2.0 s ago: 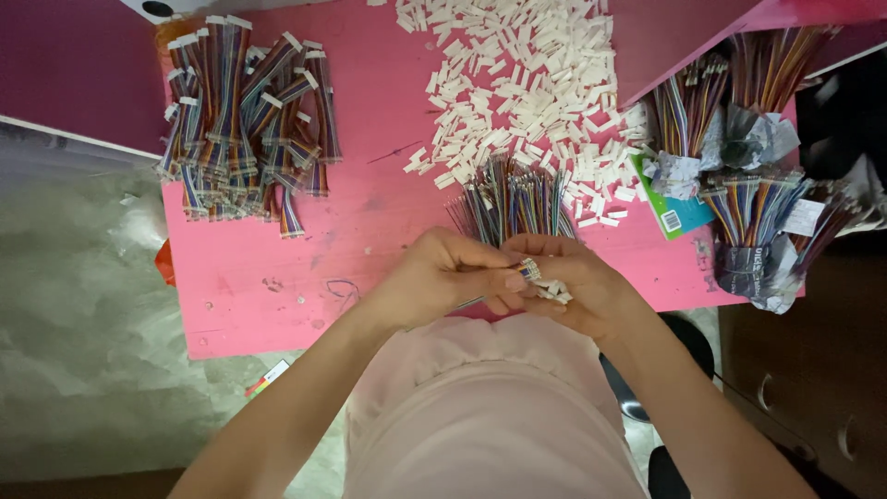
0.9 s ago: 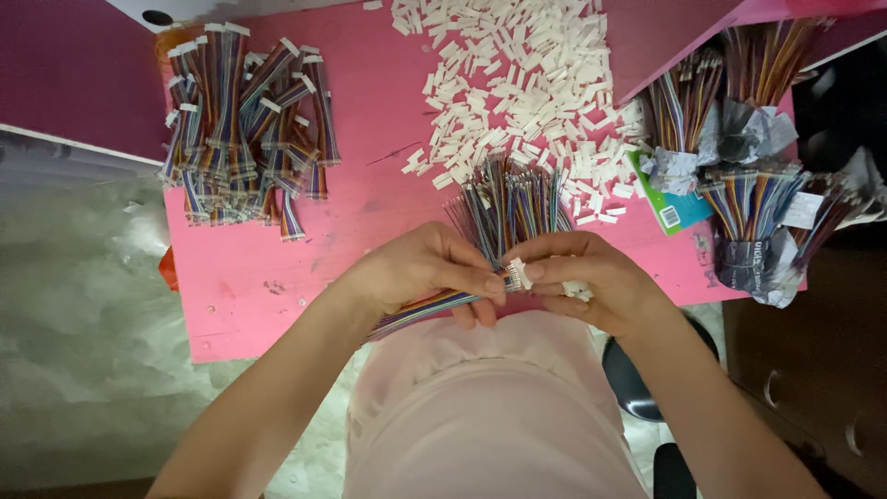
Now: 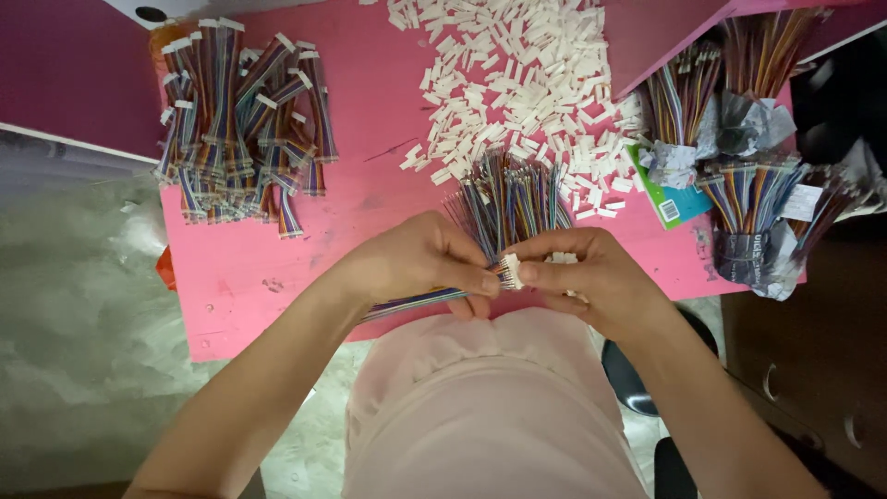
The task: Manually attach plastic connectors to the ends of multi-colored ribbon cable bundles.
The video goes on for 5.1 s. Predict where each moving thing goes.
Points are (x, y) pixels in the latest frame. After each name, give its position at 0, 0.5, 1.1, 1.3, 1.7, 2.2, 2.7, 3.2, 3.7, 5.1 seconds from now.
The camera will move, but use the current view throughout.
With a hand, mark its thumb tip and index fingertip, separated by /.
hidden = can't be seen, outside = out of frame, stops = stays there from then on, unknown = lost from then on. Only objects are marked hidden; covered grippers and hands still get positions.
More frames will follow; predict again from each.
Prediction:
multi-colored ribbon cable: (432, 295) (431, 295) (433, 297) (436, 302) (445, 304) (448, 302) (439, 304) (437, 301) (452, 284) (455, 262)
white plastic connector: (511, 270) (514, 273) (510, 267) (512, 267) (507, 275) (505, 275) (500, 261) (497, 268) (503, 262) (494, 252)
handful of white plastic connectors: (565, 270) (566, 272) (562, 258) (562, 259) (555, 260) (557, 271) (550, 260) (544, 263) (552, 258) (543, 257)
left hand: (494, 283)/(491, 292) (494, 283)/(493, 294) (495, 283)/(492, 292) (496, 281)/(493, 291) (498, 290)/(497, 302) (492, 288)/(494, 294) (492, 271)/(491, 288) (483, 281)/(477, 295) (485, 268)/(480, 288) (478, 266)/(477, 263)
right hand: (525, 271)/(512, 259) (530, 275)/(517, 263) (522, 266)/(513, 256) (520, 267)/(509, 264) (515, 272)/(506, 268) (515, 270)/(503, 269) (507, 263)/(502, 259) (503, 270)/(495, 261) (506, 262)/(502, 257) (502, 257)/(496, 247)

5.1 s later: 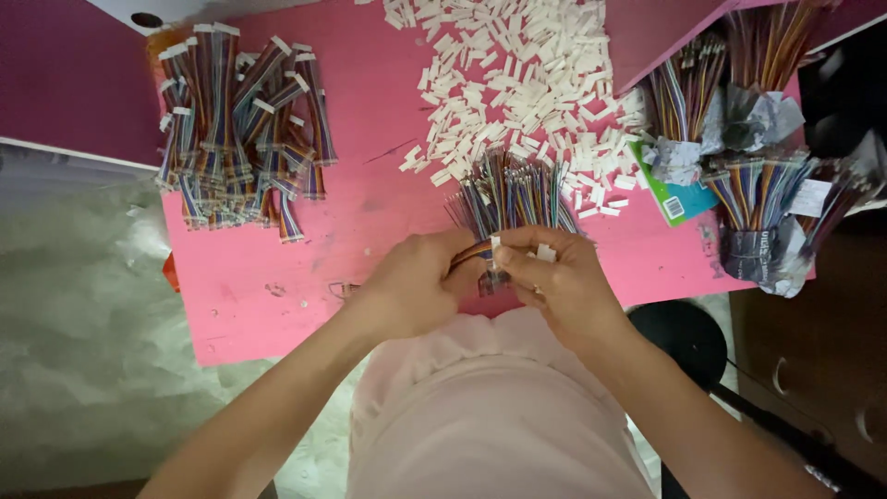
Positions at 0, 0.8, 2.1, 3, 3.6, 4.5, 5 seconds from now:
multi-colored ribbon cable: (455, 262) (341, 202) stops
multi-colored ribbon cable: hidden hidden (511, 247) (502, 226) (490, 295) (486, 297) (468, 287)
white plastic connector: (496, 249) (366, 160) stops
handful of white plastic connectors: (546, 255) hidden (580, 320) (559, 285) (589, 283) (576, 283) (564, 257)
left hand: (478, 266)/(478, 262) (520, 254)/(493, 246) (486, 214)/(520, 236) (508, 250)/(520, 251) (529, 246)/(537, 250) (525, 247)/(535, 251) (508, 239)/(519, 242)
right hand: (504, 255)/(497, 245) (538, 261)/(538, 264) (548, 296)/(554, 305) (518, 295)/(524, 305) (562, 214)/(531, 239) (550, 218)/(547, 263) (568, 210)/(534, 201)

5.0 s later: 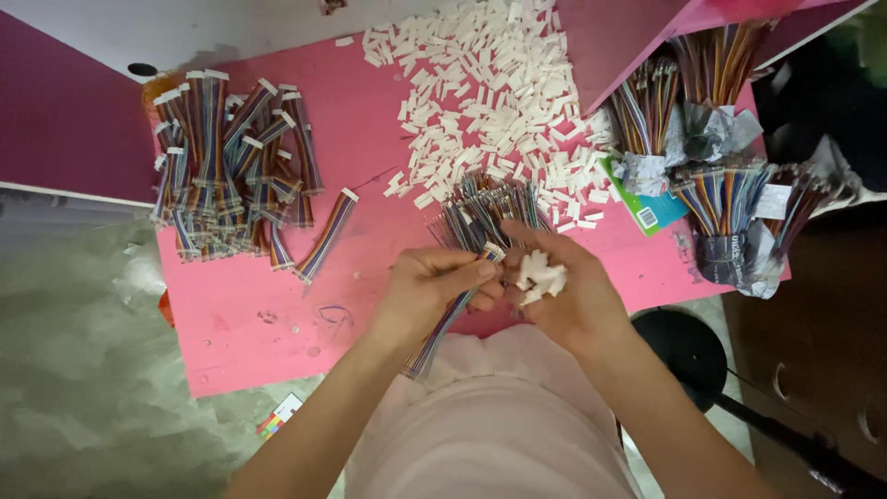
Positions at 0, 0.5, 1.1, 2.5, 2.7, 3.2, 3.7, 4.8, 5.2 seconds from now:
multi-colored ribbon cable: (452, 312) (447, 303) (444, 303) (418, 302) (417, 300) (416, 303) (419, 306) (421, 246) (352, 210)
white plastic connector: hidden (502, 245) (512, 270) (511, 261) (510, 260) (499, 263) (487, 260) (460, 234) (370, 193)
handful of white plastic connectors: (541, 277) (540, 284) (554, 294) (574, 276) (576, 277) (551, 247) (538, 252) (517, 263) (586, 218)
left hand: (486, 264)/(497, 266) (490, 264)/(502, 269) (494, 280)/(505, 286) (484, 277)/(491, 286) (486, 277)/(491, 285) (483, 283)/(486, 290) (468, 275)/(479, 287) (446, 245)/(446, 265) (364, 205)/(363, 198)
right hand: (540, 233)/(508, 227) (520, 253)/(501, 246) (516, 265)/(497, 261) (532, 258)/(511, 239) (528, 256)/(509, 241) (512, 262)/(505, 250) (502, 260)/(494, 253) (473, 232)/(465, 230) (568, 166)/(547, 199)

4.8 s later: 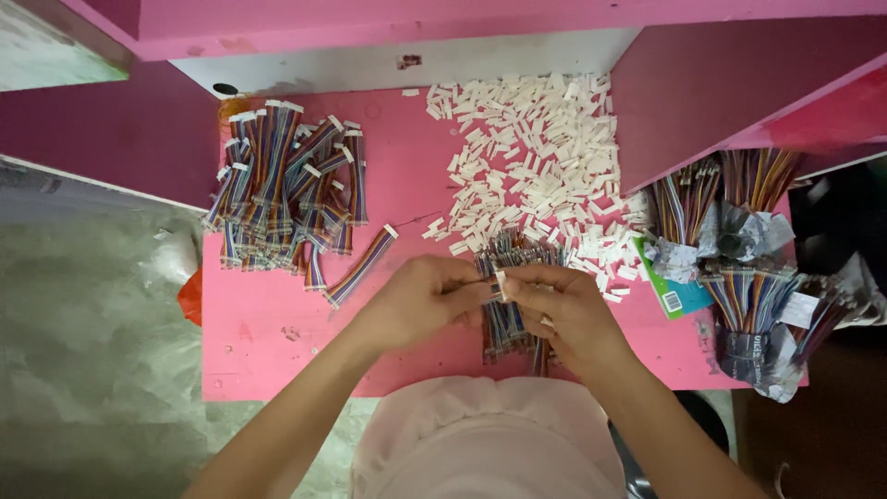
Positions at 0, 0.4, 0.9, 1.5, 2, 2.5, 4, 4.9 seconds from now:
multi-colored ribbon cable: (464, 288) (393, 241) (392, 272) stops
multi-colored ribbon cable: hidden hidden hidden hidden (538, 302) (561, 246) (499, 344) (475, 346)
white plastic connector: (502, 284) (413, 229) stops
handful of white plastic connectors: (547, 319) (616, 288) hidden hidden (587, 364) hidden (578, 327) (568, 348)
left hand: (486, 292)/(481, 309) (404, 238)/(403, 231) (529, 320)/(517, 315) (534, 375)/(553, 361) (531, 322)/(522, 314) (529, 282)/(525, 258) (538, 307)/(543, 311) (516, 315)/(528, 320)
right hand: (511, 283)/(502, 280) (606, 239)/(581, 264) (746, 236)/(715, 251) (627, 293)/(614, 300) (557, 331)/(562, 354) (529, 310)/(528, 329) (557, 279)/(553, 297) (541, 315)/(524, 296)

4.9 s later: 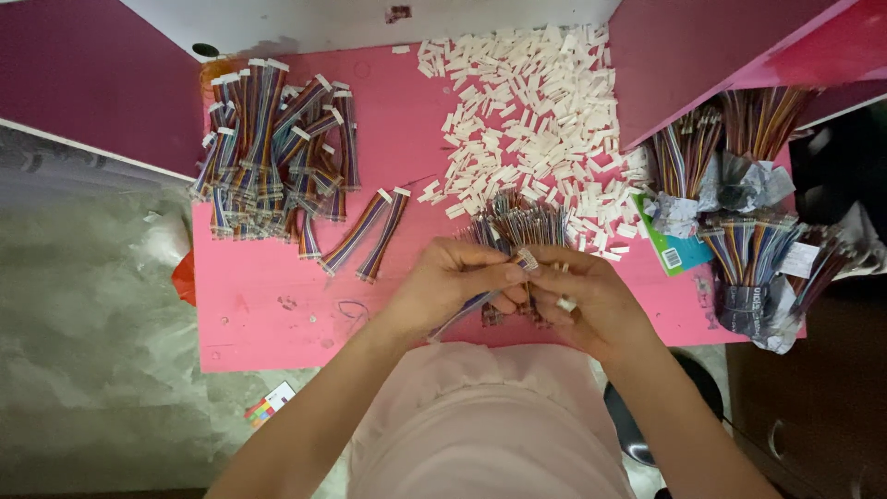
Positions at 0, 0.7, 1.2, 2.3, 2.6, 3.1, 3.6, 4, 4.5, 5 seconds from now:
multi-colored ribbon cable: (473, 304) (454, 315) (452, 312) (455, 310) (456, 315) (474, 307) (475, 283) (471, 284) (418, 238) (395, 247)
white plastic connector: (528, 259) (531, 285) (530, 286) (529, 288) (527, 288) (515, 291) (520, 275) (516, 276) (445, 216) (429, 215)
handful of white plastic connectors: (567, 302) (588, 307) (586, 308) (575, 285) (571, 282) (556, 286) (561, 278) (559, 292) hidden hidden
left hand: (514, 270)/(526, 276) (508, 299)/(512, 308) (508, 296)/(512, 303) (510, 300)/(510, 306) (513, 297)/(510, 307) (496, 299)/(494, 315) (503, 288)/(494, 306) (497, 288)/(492, 282) (440, 230)/(439, 234) (522, 273)/(516, 265)
right hand: (539, 270)/(521, 253) (549, 287)/(531, 274) (546, 287)/(531, 274) (540, 287)/(527, 280) (533, 286)/(525, 276) (522, 290)/(514, 279) (528, 276)/(522, 271) (523, 276)/(515, 272) (583, 248)/(575, 266) (557, 318)/(571, 311)

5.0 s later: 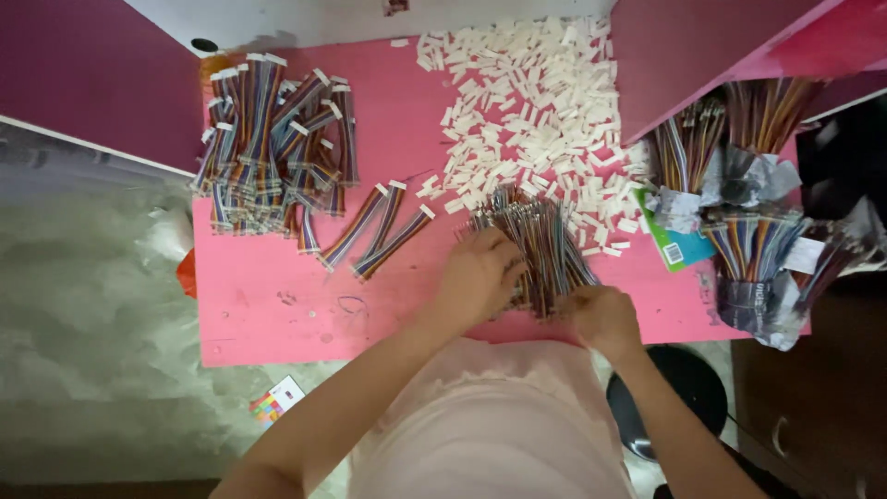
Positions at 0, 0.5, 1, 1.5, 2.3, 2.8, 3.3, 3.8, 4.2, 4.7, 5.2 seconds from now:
multi-colored ribbon cable: hidden (527, 233) (510, 245) (519, 225) (485, 309) (469, 298) (466, 316) (449, 315) (446, 311) stops
white plastic connector: hidden hidden hidden hidden hidden hidden (526, 264) (529, 284) (524, 280) stops
handful of white plastic connectors: hidden hidden (566, 307) (561, 297) (579, 291) (569, 279) (553, 277) (569, 295) (569, 297) (574, 285) (575, 275)
left hand: (519, 270)/(513, 262) (538, 257)/(555, 263) (514, 211)/(528, 217) (521, 261)/(535, 261) (525, 258)/(534, 262) (510, 248)/(522, 257) (514, 276)/(526, 281) (502, 293)/(510, 304) (504, 289)/(510, 297) stops
right hand: (555, 315)/(568, 308) (543, 296)/(537, 298) (525, 313)/(524, 319) (522, 300)/(529, 311) (544, 233)/(533, 262) (559, 224)/(549, 267) (540, 267)/(522, 245) (545, 279)/(528, 271) (539, 275)/(521, 269) stops

